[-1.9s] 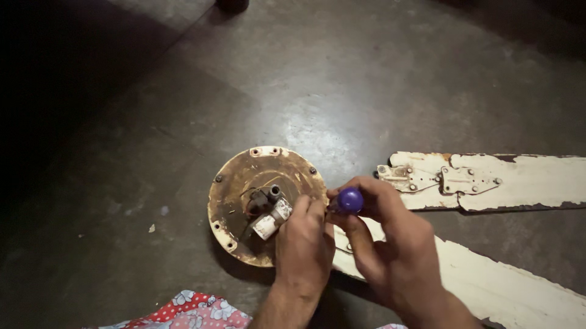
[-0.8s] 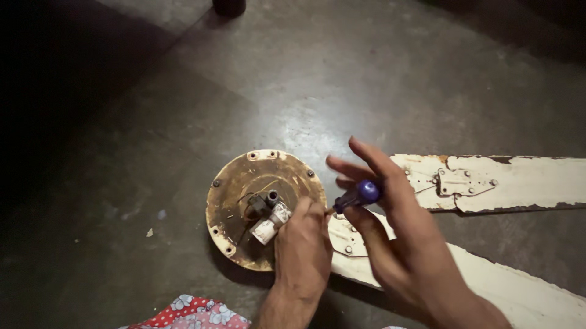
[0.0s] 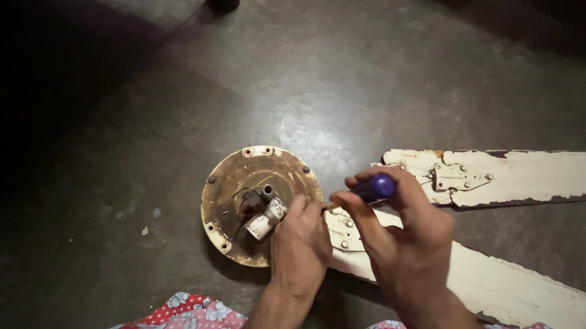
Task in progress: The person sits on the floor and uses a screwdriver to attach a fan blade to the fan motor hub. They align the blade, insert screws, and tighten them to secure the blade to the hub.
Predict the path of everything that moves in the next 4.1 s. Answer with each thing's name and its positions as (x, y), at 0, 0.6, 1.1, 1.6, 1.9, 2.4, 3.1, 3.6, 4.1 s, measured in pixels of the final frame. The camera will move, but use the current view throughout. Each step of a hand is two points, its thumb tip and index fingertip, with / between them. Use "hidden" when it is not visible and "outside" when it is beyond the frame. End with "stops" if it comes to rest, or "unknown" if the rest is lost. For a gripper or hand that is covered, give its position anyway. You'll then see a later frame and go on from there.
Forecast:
purple-handled screwdriver: (366, 192) (361, 196) (348, 203) (344, 194) (351, 205) (353, 195) (355, 198) (361, 197) (357, 194)
right hand: (339, 195)/(353, 176) (340, 206)/(350, 184) (329, 218)/(331, 191) (348, 212)/(343, 162) (336, 209)/(358, 186) (332, 216)/(334, 190) (339, 202)/(357, 182) (344, 200)/(364, 180) (343, 199)/(359, 172)

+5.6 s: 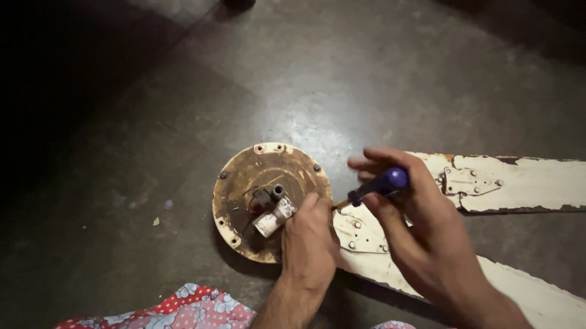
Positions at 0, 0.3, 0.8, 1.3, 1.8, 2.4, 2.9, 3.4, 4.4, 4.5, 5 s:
purple-handled screwdriver: (372, 187) (360, 206) (440, 170) (457, 178) (436, 187) (364, 187) (382, 206) (389, 205) (386, 225) (377, 221) (397, 258)
chipped cream fan blade: (494, 283) (494, 283) (494, 283) (493, 277) (458, 272) (421, 267) (445, 272) (449, 268) (454, 249) stops
left hand: (328, 220)/(329, 217) (326, 212)/(330, 213) (335, 213)/(327, 202) (381, 255)/(361, 206) (377, 271)/(359, 211) (375, 273)/(353, 205) (373, 270)/(350, 200) (377, 262)/(346, 191) (314, 262)/(299, 241) (318, 256)/(302, 243) (295, 245)/(298, 236)
right hand: (369, 202)/(367, 174) (354, 213)/(359, 183) (445, 166)/(456, 144) (432, 179)/(443, 174) (413, 188)/(432, 198) (356, 202)/(374, 197) (383, 223)/(387, 218) (377, 216)/(398, 219) (367, 230)/(361, 222) (358, 231)/(354, 223) (381, 268)/(390, 265)

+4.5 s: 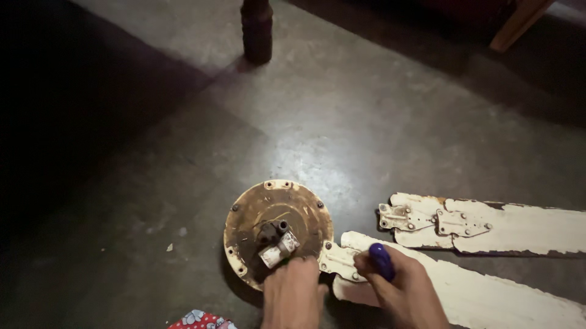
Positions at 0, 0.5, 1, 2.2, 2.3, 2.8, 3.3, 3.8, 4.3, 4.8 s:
purple-handled screwdriver: (382, 261) (401, 299) (406, 302) (336, 255) (332, 255) (330, 256) (330, 255) (333, 258) (331, 260) (401, 260)
left hand: (325, 293)/(310, 280) (303, 281)/(306, 273) (316, 275)/(312, 270) (316, 277)/(313, 267) (315, 276)/(314, 266) (312, 272)/(312, 272) (312, 273)/(313, 270) (311, 272)/(314, 271) (312, 267)/(314, 270) (327, 265)/(319, 263)
right hand: (363, 270)/(360, 262) (386, 309)/(394, 306) (381, 302)/(376, 311) (335, 272)/(331, 262) (335, 271)/(331, 253) (333, 266)/(334, 254) (333, 268)/(332, 253) (337, 271)/(331, 252) (330, 270)/(336, 257) (371, 215)/(366, 226)

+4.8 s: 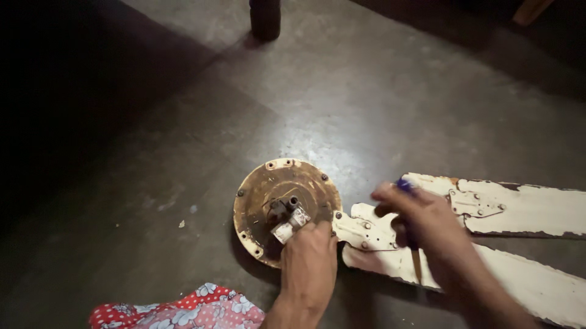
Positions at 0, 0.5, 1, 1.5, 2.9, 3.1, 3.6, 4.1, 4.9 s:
purple-handled screwdriver: (412, 233) (478, 277) (427, 240) (403, 243) (383, 255) (390, 246) (400, 249) (381, 260) (378, 263)
right hand: (382, 189)/(377, 201) (510, 213)/(464, 242) (447, 225)/(434, 225) (413, 248)/(412, 234) (370, 268)/(377, 239) (371, 259)/(383, 239) (384, 246)/(392, 245) (360, 272)/(384, 254) (355, 271)/(367, 246)

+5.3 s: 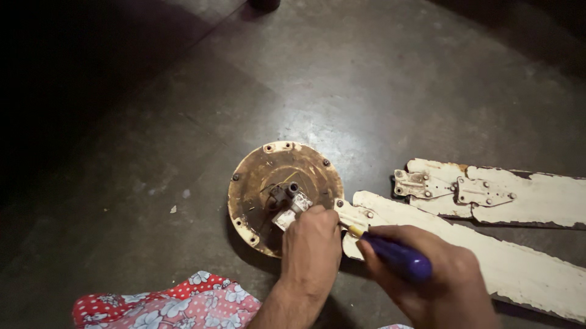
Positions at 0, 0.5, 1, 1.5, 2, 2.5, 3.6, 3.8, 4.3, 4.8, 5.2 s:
purple-handled screwdriver: (386, 249) (380, 240) (374, 237) (374, 239) (383, 227) (382, 226) (378, 233) (384, 223) (396, 225) (389, 217) (371, 224)
left hand: (336, 222)/(332, 228) (334, 226)/(336, 227) (336, 230)/(337, 228) (340, 228)/(338, 227) (334, 222)/(334, 229) (336, 223)/(337, 228) (337, 226)/(340, 226) (335, 222)/(342, 222) (337, 224)/(338, 226) (338, 225)/(342, 225) (336, 223)/(346, 222)
right hand: (363, 255)/(373, 232) (354, 249)/(371, 222) (352, 250)/(364, 217) (358, 265)/(358, 222) (371, 243)/(374, 214) (368, 243)/(366, 211) (355, 233)/(393, 219) (374, 236)/(395, 186) (377, 223)/(396, 205) (373, 222)/(405, 205) (368, 242)/(373, 206)

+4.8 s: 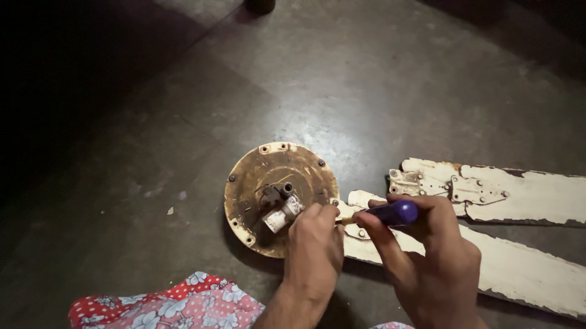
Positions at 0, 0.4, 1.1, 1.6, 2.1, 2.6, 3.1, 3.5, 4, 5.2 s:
purple-handled screwdriver: (379, 216) (361, 222) (352, 252) (364, 221) (362, 217) (366, 220) (370, 211) (385, 215) (385, 217) (366, 217)
left hand: (331, 224)/(335, 224) (329, 223)/(339, 222) (328, 220)/(336, 224) (336, 215)/(339, 220) (332, 218)/(334, 226) (333, 222)/(341, 219) (335, 221)/(340, 219) (331, 228)/(339, 221) (330, 228)/(337, 220) (332, 223)/(341, 212)
right hand: (364, 221)/(395, 203) (358, 240)/(363, 205) (360, 241)/(345, 201) (353, 243)/(359, 209) (357, 241)/(352, 198) (357, 235)/(363, 201) (362, 232)/(369, 193) (361, 225)/(382, 201) (366, 224)/(382, 200) (357, 236)/(361, 201)

